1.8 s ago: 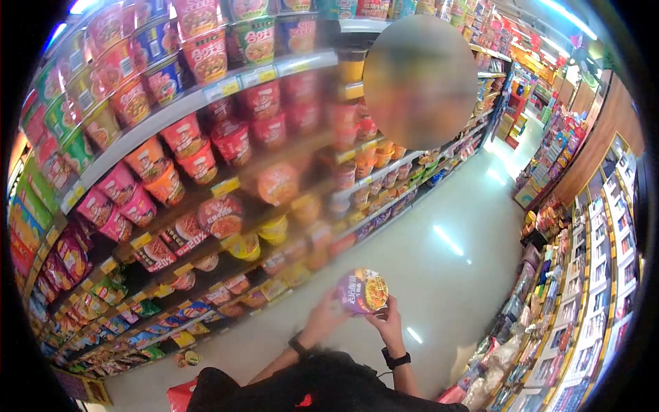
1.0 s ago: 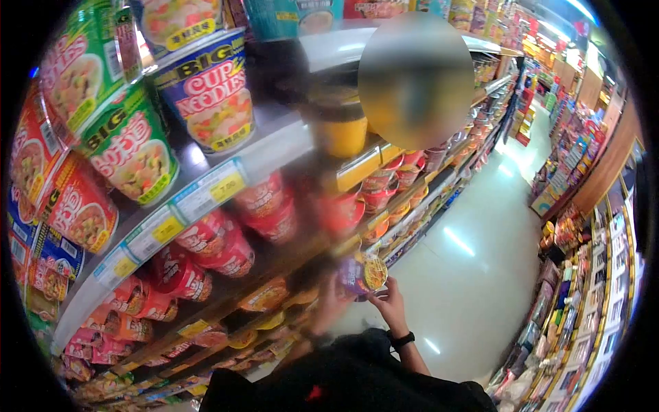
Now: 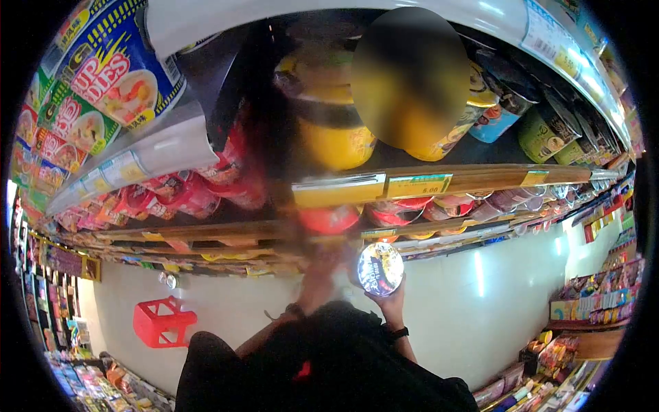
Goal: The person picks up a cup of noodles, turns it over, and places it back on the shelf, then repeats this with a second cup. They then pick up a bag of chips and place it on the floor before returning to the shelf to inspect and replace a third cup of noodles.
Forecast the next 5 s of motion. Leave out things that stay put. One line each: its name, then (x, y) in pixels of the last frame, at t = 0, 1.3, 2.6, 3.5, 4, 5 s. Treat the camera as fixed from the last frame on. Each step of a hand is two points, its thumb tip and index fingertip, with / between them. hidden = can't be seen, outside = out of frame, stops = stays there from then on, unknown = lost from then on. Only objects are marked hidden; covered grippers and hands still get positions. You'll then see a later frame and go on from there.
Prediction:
purple noodle cup: (379, 268) (353, 267) (358, 265) (348, 257) (345, 253) (342, 251)
left hand: (333, 278)/(338, 259) (341, 254)/(343, 246) (351, 248)/(354, 245) (333, 254)/(340, 255) (312, 240)/(319, 239) (337, 261)/(337, 248)
right hand: (363, 290)/(390, 266) (340, 279)/(371, 266) (375, 250)/(381, 250) (386, 247)/(377, 245) (375, 244)/(370, 240) (342, 258)/(363, 237)

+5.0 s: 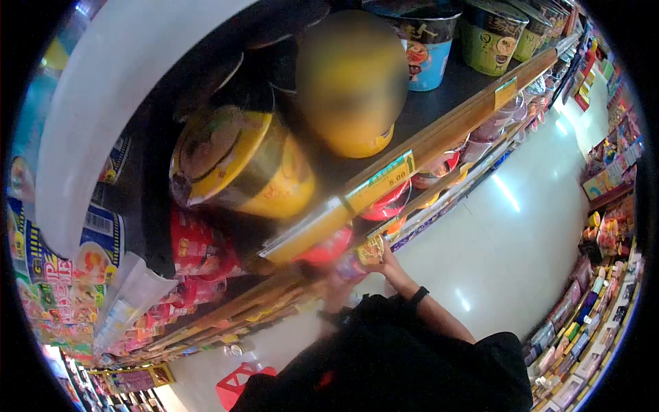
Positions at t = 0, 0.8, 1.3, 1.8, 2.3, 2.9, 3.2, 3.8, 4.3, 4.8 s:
left hand: (360, 269)/(356, 257) (356, 265)/(356, 260) (361, 264)/(354, 259) (360, 264)/(349, 261) (357, 260)/(345, 261) (360, 259)/(347, 261) (369, 262)/(351, 257) (367, 261)/(352, 258) (352, 262)/(349, 255) (353, 256)/(345, 253)
right hand: (363, 266)/(373, 235) (365, 269)/(380, 238) (361, 267)/(363, 248) (358, 267)/(363, 241) (353, 268)/(360, 244) (377, 234)/(376, 241) (379, 233)/(384, 242) (369, 248)/(376, 234) (370, 254)/(375, 236) (366, 255)/(374, 236)

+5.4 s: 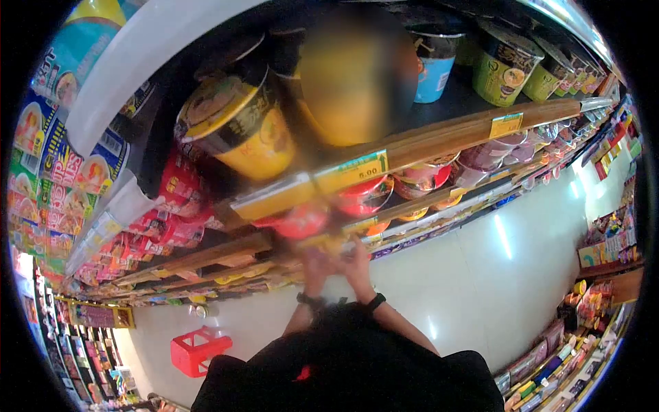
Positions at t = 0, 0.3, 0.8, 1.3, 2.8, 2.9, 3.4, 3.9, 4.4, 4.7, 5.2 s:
yellow noodle cup with green and black lid: (201, 311) (201, 311) (201, 311) (201, 311) (201, 311) (201, 311) (206, 311) (163, 318) (160, 327) (179, 346) (258, 399)
left hand: (332, 253)/(322, 241) (330, 257)/(313, 245) (279, 326)/(280, 318) (243, 365)/(244, 363) (179, 328)/(181, 324) (186, 325)/(189, 323) (204, 319)/(206, 318) (157, 324)/(158, 323) (154, 328)/(158, 324) (170, 337)/(175, 332) (241, 389)/(249, 381)
right hand: (334, 257)/(349, 236) (346, 274)/(345, 265) (313, 307)/(310, 305) (258, 350)/(261, 349) (170, 317)/(172, 317) (184, 316)/(185, 314) (203, 309)/(205, 307) (162, 311)/(165, 309) (158, 330)/(160, 319) (178, 358)/(181, 349) outside

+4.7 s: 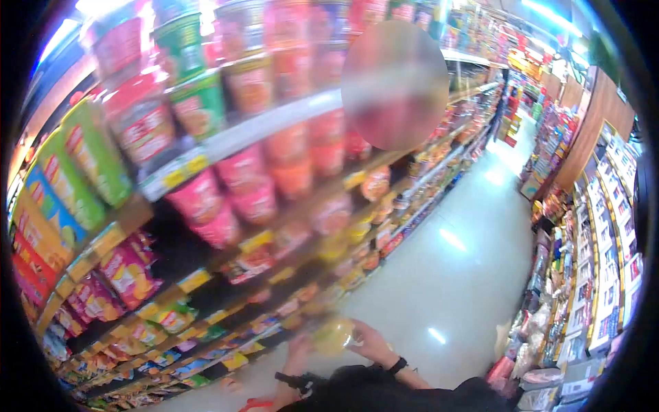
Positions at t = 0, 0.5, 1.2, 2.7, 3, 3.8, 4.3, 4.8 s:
yellow noodle cup with green and black lid: (334, 336) (464, 275) (515, 201) (509, 136) (505, 132) (511, 119) (510, 110) (512, 105)
left hand: (309, 339)/(309, 331) (448, 279)/(442, 276) (506, 197)/(502, 195) (507, 140)/(500, 135) (505, 135)/(498, 132) (511, 120)/(505, 119) (509, 110)/(505, 108) (509, 104)/(507, 102)
right hand: (348, 346)/(351, 321) (472, 290)/(478, 276) (517, 212)/(521, 206) (514, 139)/(514, 136) (510, 135)/(510, 133) (515, 123)/(515, 121) (513, 114)/(514, 112) (515, 109)/(516, 107)

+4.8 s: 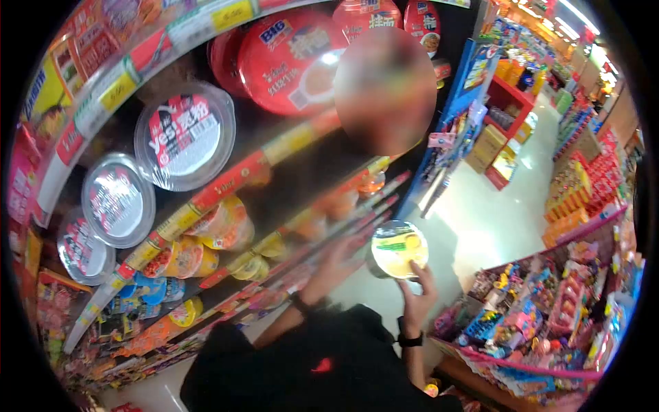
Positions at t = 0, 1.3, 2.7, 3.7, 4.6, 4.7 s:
yellow noodle cup with green and black lid: (397, 250) (443, 216) (282, 249) hidden hidden hidden
left hand: (359, 260)/(358, 238) (426, 265)/(411, 257) (289, 262)/(266, 260) (194, 352)/(190, 346) outside outside
right hand: (401, 280)/(413, 265) (461, 220)/(454, 206) (299, 258)/(292, 241) (223, 342)/(221, 340) outside outside

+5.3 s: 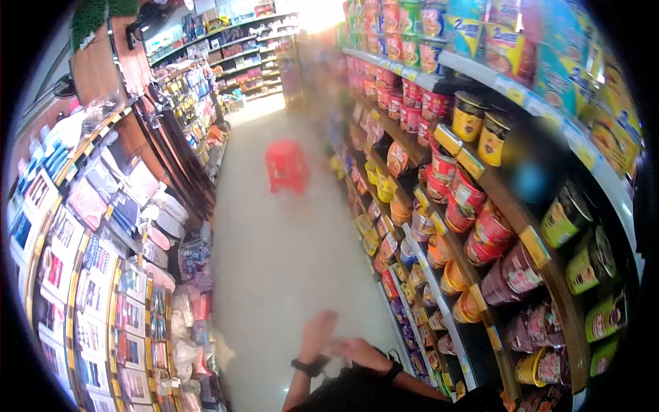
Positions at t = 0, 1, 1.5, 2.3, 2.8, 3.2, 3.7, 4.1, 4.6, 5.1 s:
orange noodle cup: hidden hidden (321, 161) (321, 161) (321, 161) (321, 161) (320, 161) (313, 137) (296, 111) (278, 138)
left hand: (332, 318)/(332, 313) (310, 161)/(314, 159) (299, 124)/(300, 128) (283, 114)/(285, 116) (294, 124)/(297, 125) (312, 157)/(311, 160) (317, 161)/(316, 164) (307, 134)/(306, 135) (291, 110)/(295, 112) (275, 128)/(284, 133)
right hand: (334, 349)/(329, 346) (317, 133)/(315, 133) (307, 125)/(307, 126) (300, 116)/(301, 117) (311, 131)/(311, 133) (319, 158)/(321, 158) (318, 156)/(321, 156) (315, 134)/(316, 135) (290, 104)/(292, 105) (266, 137)/(268, 137)

